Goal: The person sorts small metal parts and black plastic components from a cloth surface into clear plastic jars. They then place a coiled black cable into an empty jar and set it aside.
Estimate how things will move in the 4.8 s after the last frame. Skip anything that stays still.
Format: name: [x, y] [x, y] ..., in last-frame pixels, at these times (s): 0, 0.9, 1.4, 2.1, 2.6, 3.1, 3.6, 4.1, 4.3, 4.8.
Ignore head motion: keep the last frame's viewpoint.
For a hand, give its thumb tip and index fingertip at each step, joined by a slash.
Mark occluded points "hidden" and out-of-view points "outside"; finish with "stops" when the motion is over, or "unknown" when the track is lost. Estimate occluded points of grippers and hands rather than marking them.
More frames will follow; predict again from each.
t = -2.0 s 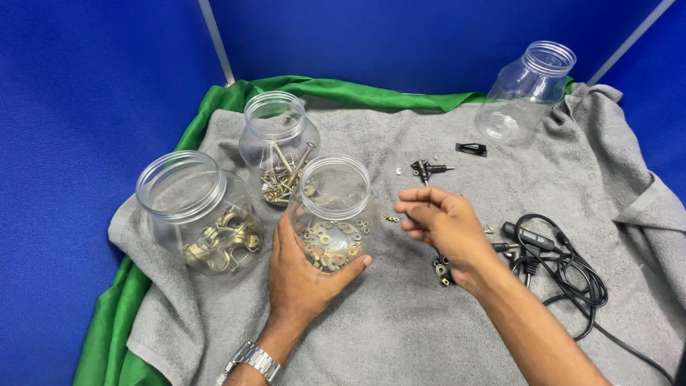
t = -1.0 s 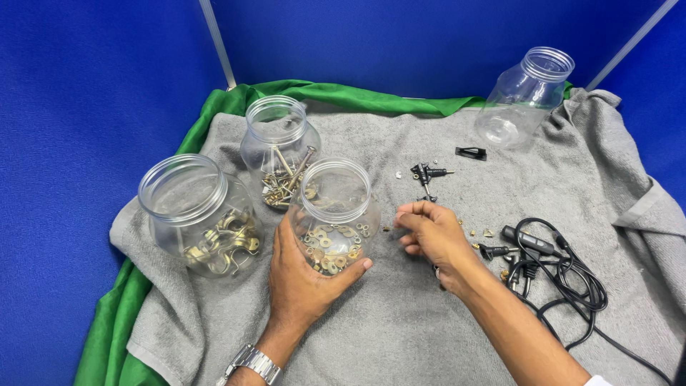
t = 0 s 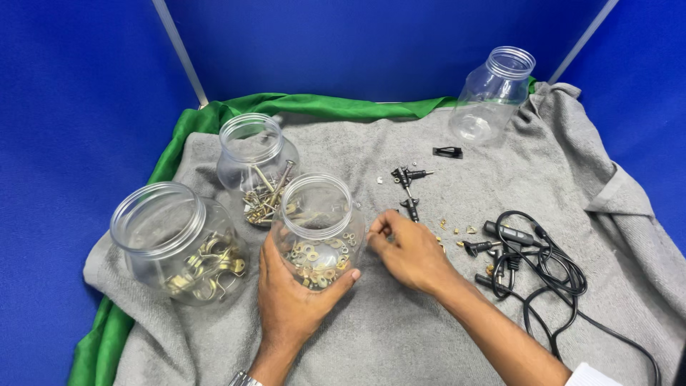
right hand: [371, 238]/[377, 238] [396, 240]/[379, 219] [376, 215]/[373, 225] [369, 198]/[359, 189] [360, 251]/[361, 239] [369, 214]/[365, 215] [355, 180]/[345, 174] [360, 244]/[342, 226] [362, 238]/[354, 231] [353, 244]/[349, 233]

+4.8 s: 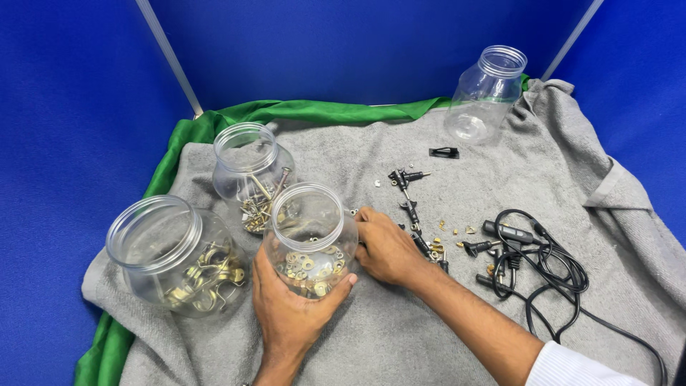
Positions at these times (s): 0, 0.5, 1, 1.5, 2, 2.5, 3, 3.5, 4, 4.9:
right hand: [353, 247]/[348, 236] [375, 246]/[375, 238] [373, 244]/[376, 242] [354, 188]/[347, 177] [367, 265]/[363, 243] [385, 259]/[386, 256] [386, 232]/[389, 233] [333, 207]/[336, 203] [348, 201]/[349, 192] [369, 196]/[368, 188]

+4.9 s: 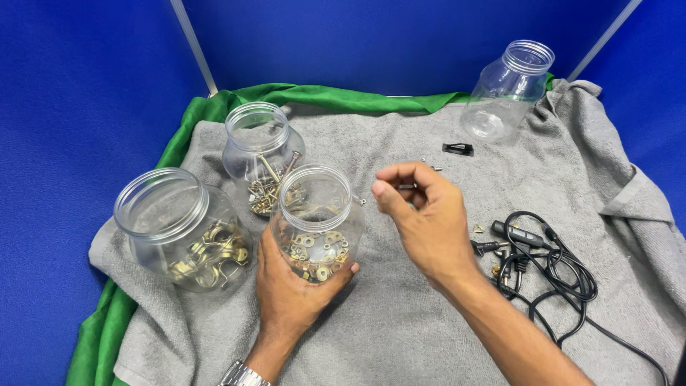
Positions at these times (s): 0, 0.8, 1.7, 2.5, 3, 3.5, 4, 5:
black thumb screw with steel shaft: hidden hidden hidden [414, 240] [383, 253] stops
right hand: [377, 187]/[376, 179] [310, 199]/[302, 167] [379, 214]/[373, 206] [416, 227]/[414, 220] [422, 243]/[425, 224] [431, 225]/[427, 222] [372, 169]/[357, 157] [342, 175]/[336, 167]

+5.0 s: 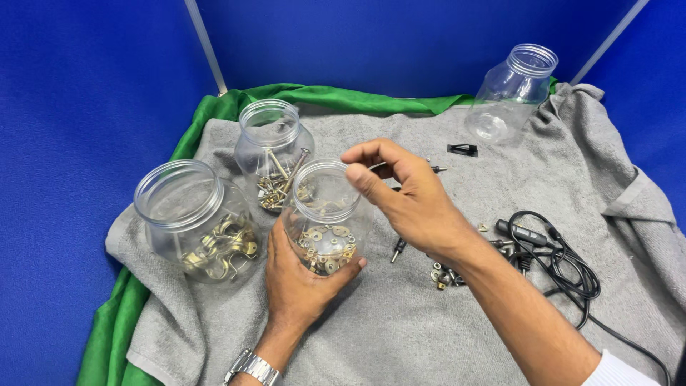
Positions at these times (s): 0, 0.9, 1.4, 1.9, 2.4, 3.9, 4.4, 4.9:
right hand: [358, 171]/[350, 163] [371, 210]/[375, 203] [355, 161]/[342, 158] [377, 217]/[372, 208] [366, 162]/[352, 160] [438, 235]/[435, 227] [441, 236]/[438, 232] [429, 239]/[429, 236]

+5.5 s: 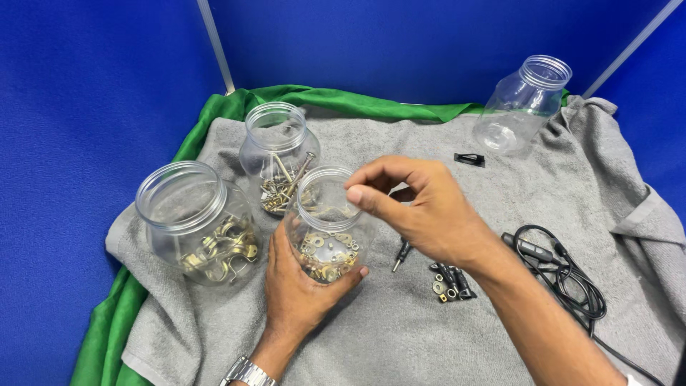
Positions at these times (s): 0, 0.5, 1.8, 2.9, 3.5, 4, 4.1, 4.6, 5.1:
black thumb screw with steel shaft: [422, 182] [422, 182] [422, 182] [422, 182] [422, 182] [422, 182] [422, 182] [422, 182] [443, 181]
short black thumb screw: [437, 178] [437, 178] [437, 178] [437, 178] [437, 178] [437, 178] [437, 178] [437, 178] [454, 175]
square brass nut: hidden [445, 254] [433, 263] [333, 209] hidden hidden hidden hidden hidden
small metal washer: hidden hidden hidden hidden [422, 252] [403, 197] [380, 167] hidden hidden
right hand: [353, 200]/[348, 192] [417, 220]/[417, 205] [442, 276]/[433, 252] [368, 191]/[362, 176] [429, 262]/[428, 246] [401, 203]/[401, 201] [384, 179]/[383, 174] [423, 220]/[422, 202] [422, 210]/[442, 194]

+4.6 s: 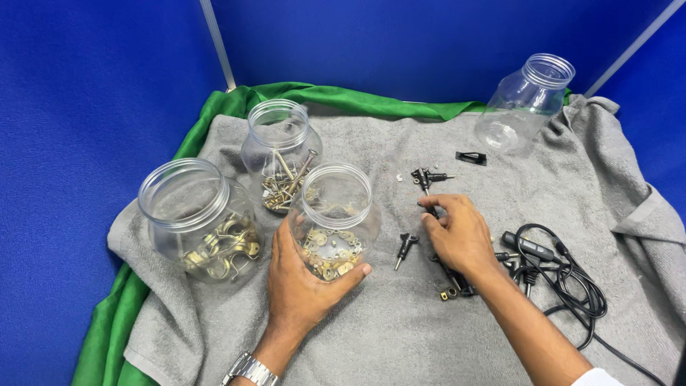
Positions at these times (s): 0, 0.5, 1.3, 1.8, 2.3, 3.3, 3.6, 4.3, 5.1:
black thumb screw with steel shaft: [423, 180] [444, 179] hidden hidden hidden [444, 178] [444, 178] hidden hidden
short black thumb screw: [438, 177] [456, 174] [458, 171] [458, 171] [458, 171] [458, 171] [458, 171] [458, 171] hidden
dark metal nut: hidden [416, 180] [407, 184] [382, 154] [395, 155] hidden hidden hidden hidden
right hand: [424, 219]/[424, 201] [423, 209]/[443, 193] [412, 185]/[416, 184] [378, 164]/[379, 163] [390, 164]/[384, 165] [413, 204]/[414, 193] [406, 199]/[405, 187] [382, 166]/[364, 160] [431, 187]/[425, 182]

